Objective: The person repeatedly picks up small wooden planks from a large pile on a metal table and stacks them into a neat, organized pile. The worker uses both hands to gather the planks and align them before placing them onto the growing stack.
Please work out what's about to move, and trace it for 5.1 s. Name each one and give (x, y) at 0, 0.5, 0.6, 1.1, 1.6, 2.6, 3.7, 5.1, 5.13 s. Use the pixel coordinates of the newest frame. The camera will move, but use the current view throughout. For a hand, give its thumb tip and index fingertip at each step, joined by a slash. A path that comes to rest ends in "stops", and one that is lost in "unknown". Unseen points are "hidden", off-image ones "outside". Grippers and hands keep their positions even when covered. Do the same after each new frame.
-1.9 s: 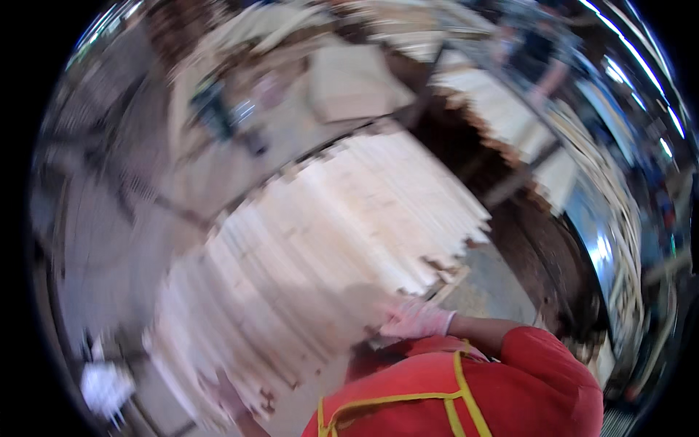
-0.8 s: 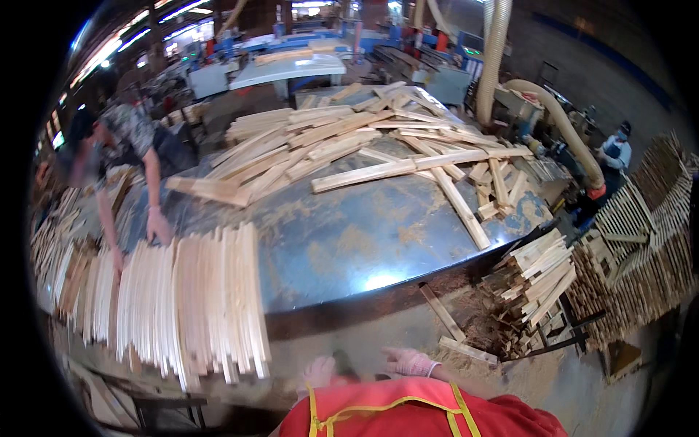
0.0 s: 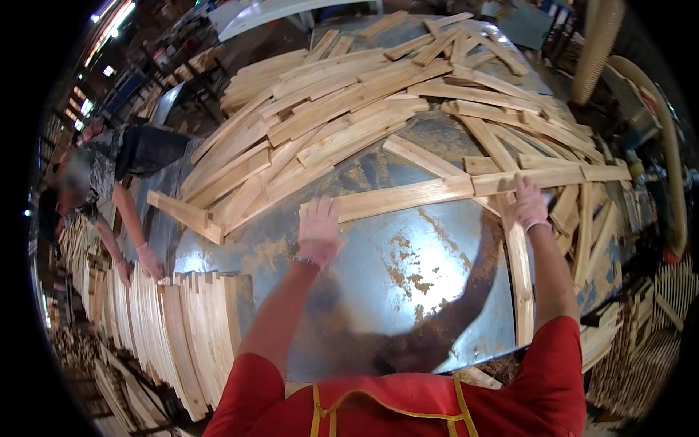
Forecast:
pair of pale wooden planks: (391, 199) (358, 231) (344, 252) (273, 359) (241, 337) hidden hidden hidden hidden
pale wooden plank: (529, 179) (486, 197) (467, 226) (279, 346) (250, 335) hidden hidden hidden hidden
pair of tan wooden planks: (186, 216) (186, 216) (186, 216) (186, 216) (183, 231) (194, 239) (254, 352) hidden hidden
left hand: (342, 239)/(336, 200) (341, 293)/(349, 284) (337, 311)/(345, 306) (287, 395)/(276, 377) (258, 370)/(241, 360) (255, 369)/(241, 360) (350, 314)/(334, 286) (289, 386)/(268, 368) (291, 384)/(270, 366)
right hand: (510, 199)/(517, 177) (491, 211)/(490, 194) (462, 219)/(463, 211) (281, 327)/(288, 328) (213, 265)/(218, 248) (220, 264)/(220, 238) (414, 174)/(397, 157) (334, 284)/(327, 262) (353, 261)/(344, 237)

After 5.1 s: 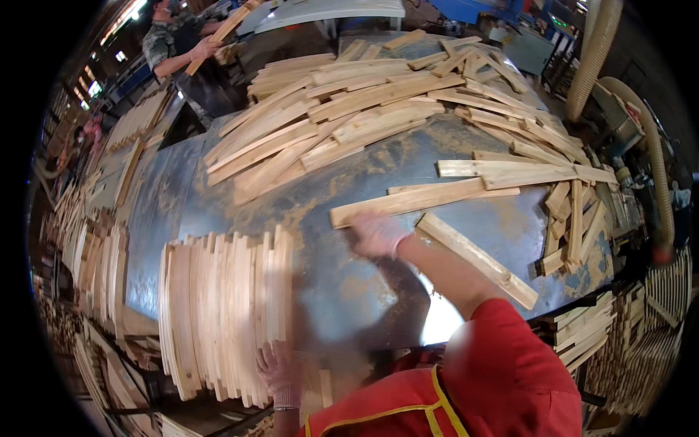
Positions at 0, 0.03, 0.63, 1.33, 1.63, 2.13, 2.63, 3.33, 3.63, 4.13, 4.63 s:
pale wooden plank: (406, 201) (404, 202) (347, 256) (285, 296) hidden hidden hidden hidden hidden hidden hidden
pale wooden plank: hidden hidden hidden (479, 274) (369, 261) (292, 311) hidden hidden hidden hidden hidden
pale wooden plank: hidden hidden hidden hidden (488, 292) (467, 254) (440, 209) hidden hidden hidden hidden
large bundle of wooden planks: hidden hidden hidden hidden hidden hidden (279, 312) (309, 317) (303, 312) (255, 214) (277, 324)
left hand: (296, 359)/(277, 337) (298, 358)/(280, 335) (362, 259)/(340, 258) (300, 347)/(280, 327) (370, 337)/(344, 302) (298, 351)/(283, 329) (258, 373)/(234, 381) (304, 386)/(301, 381) (278, 307)/(264, 308) (231, 253)/(192, 231) (253, 338)/(240, 311)
right hand: (362, 247)/(355, 227) (381, 228)/(373, 207) (393, 299)/(387, 275) (471, 284)/(472, 256) (368, 195)/(386, 150) (469, 268)/(471, 251) (435, 211)/(428, 186) (326, 285)/(345, 272) (324, 277)/(348, 272) (310, 197)/(326, 167) (336, 312)/(331, 303)

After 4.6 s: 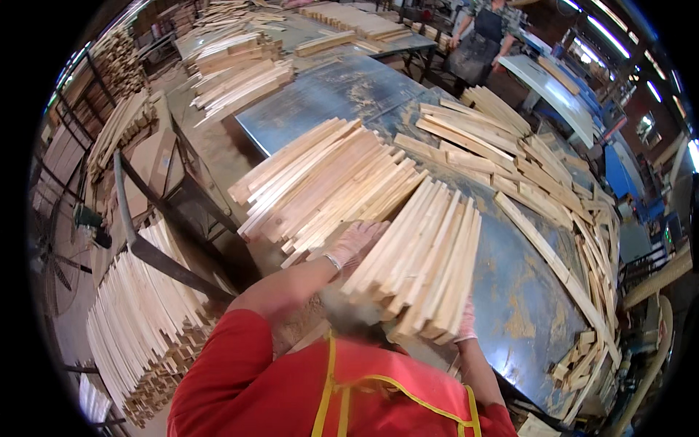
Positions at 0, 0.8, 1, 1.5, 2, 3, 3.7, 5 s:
large bundle of wooden planks: (421, 257) (393, 228) (372, 200) (327, 150) (314, 137) stops
row of aligned wooden planks: (322, 188) (310, 172) (300, 150) (280, 116) (268, 102) stops
pale wooden plank: hidden (521, 227) (521, 227) (521, 227) (413, 189) (353, 164) hidden hidden
tan wooden plank: hidden (421, 155) (421, 155) (421, 155) (421, 155) (360, 110) (387, 167) hidden
bunch of wooden planks: hidden hidden hidden hidden (468, 115) (468, 115) (468, 115) (485, 130)
left hand: (372, 250)/(387, 223) (296, 196)/(275, 178) (286, 177)/(270, 155) (289, 142)/(289, 117) (319, 184)/(330, 168) (327, 187)/(338, 172) (343, 184)/(348, 163) (475, 119)/(470, 112)
right hand: (467, 283)/(454, 276) (407, 269)/(418, 280) (385, 234)/(384, 246) (315, 200)/(320, 199) (411, 192)/(419, 183) (383, 133)/(383, 125) (344, 204)/(355, 198) (459, 184)/(483, 188)

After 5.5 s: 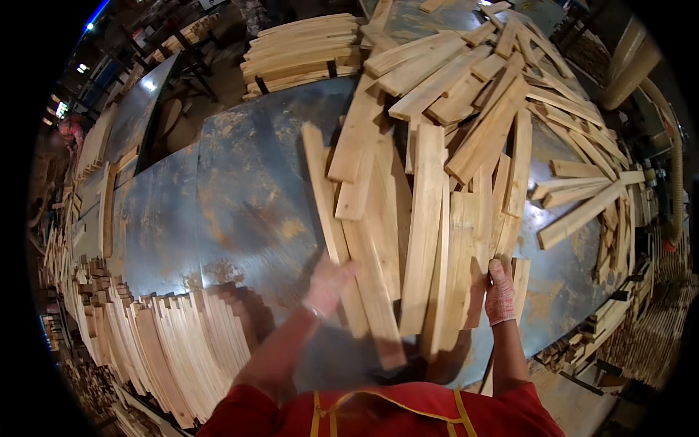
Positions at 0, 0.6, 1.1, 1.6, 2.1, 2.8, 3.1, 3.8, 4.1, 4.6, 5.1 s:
bunch of wooden planks: (437, 251) (421, 300) (437, 298) (392, 330) (274, 371) (263, 365) hidden hidden hidden hidden hidden
bunch of wooden planks: (349, 191) (385, 323) (385, 323) (385, 323) (385, 323) (370, 220) (357, 218) (324, 324) (325, 321) (338, 346) (326, 354)
left hand: (359, 264)/(349, 249) (395, 299)/(392, 279) (419, 320)/(419, 307) (403, 370)/(363, 334) (305, 391)/(277, 382) (364, 220)/(328, 184) (320, 236)/(300, 208) (332, 372)/(336, 352) (351, 372)/(340, 348) (349, 395)/(365, 382) (355, 410)/(324, 398)
right hand: (495, 263)/(497, 254) (454, 307)/(474, 284) (453, 312)/(443, 291) (402, 367)/(400, 324) (317, 415)/(315, 390) (381, 232)/(396, 197) (382, 219)/(394, 189) (356, 281)/(353, 262) (355, 308)/(362, 265) (378, 339)/(366, 336) (340, 376)/(351, 340)

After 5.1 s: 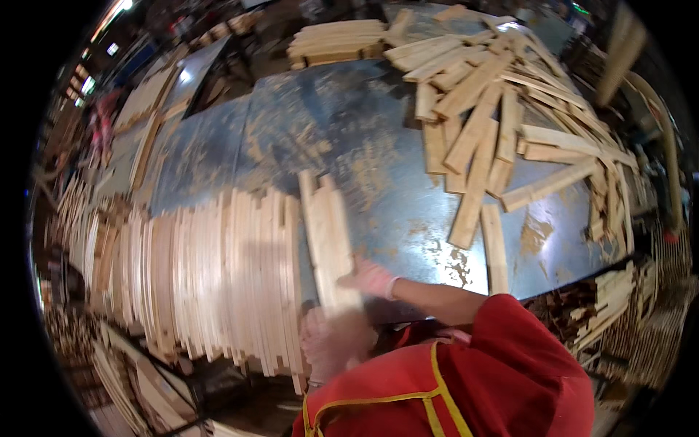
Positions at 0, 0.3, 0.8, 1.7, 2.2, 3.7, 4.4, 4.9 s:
bunch of wooden planks: (331, 251) (305, 266) hidden hidden hidden hidden hidden hidden
pale wooden plank: hidden (550, 136) (550, 136) (464, 235) (418, 251) hidden hidden hidden
curved wooden plank: (495, 251) (495, 251) (512, 182) (491, 199) (381, 252) hidden hidden hidden
bunch of wooden planks: hidden hidden hidden hidden hidden (544, 192) (392, 261) (363, 260)
left hand: (348, 327)/(319, 308) (338, 320)/(310, 295) (427, 158)/(416, 125) (447, 273)/(446, 244) (395, 290)/(370, 265) (518, 221)/(504, 211) (390, 339)/(360, 328) (379, 322)/(352, 302)
right hand: (339, 282)/(355, 255) (393, 272)/(400, 252) (526, 201)/(529, 175) (499, 224)/(514, 194) (381, 271)/(382, 264) (529, 226)/(509, 221) (397, 277)/(390, 274) (409, 248)/(398, 245)

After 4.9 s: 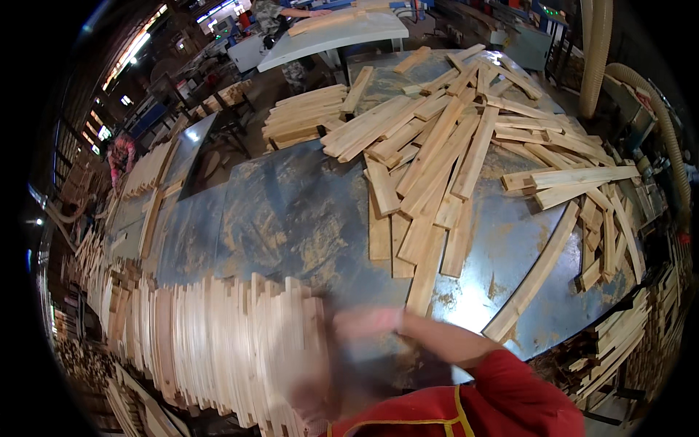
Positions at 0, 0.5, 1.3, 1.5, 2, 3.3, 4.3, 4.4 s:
bunch of wooden planks: (442, 158) (454, 159) (442, 269) (424, 289) (350, 350) (332, 355) stops
bunch of wooden planks: hidden hidden (465, 258) (465, 258) (465, 258) (414, 300) (366, 327) (365, 342)
left hand: (337, 393)/(309, 376) (424, 185)/(402, 164) (434, 311)/(425, 291) (424, 348)/(410, 311) (367, 409)/(341, 386) (443, 374)/(424, 345) (387, 401)/(366, 384) (383, 391)/(360, 379)
right hand: (349, 333)/(343, 329) (468, 153)/(487, 156) (459, 282)/(437, 287) (449, 305)/(425, 308) (377, 377)/(379, 365) (435, 334)/(422, 326) (389, 348)/(385, 341) (409, 296)/(407, 284)

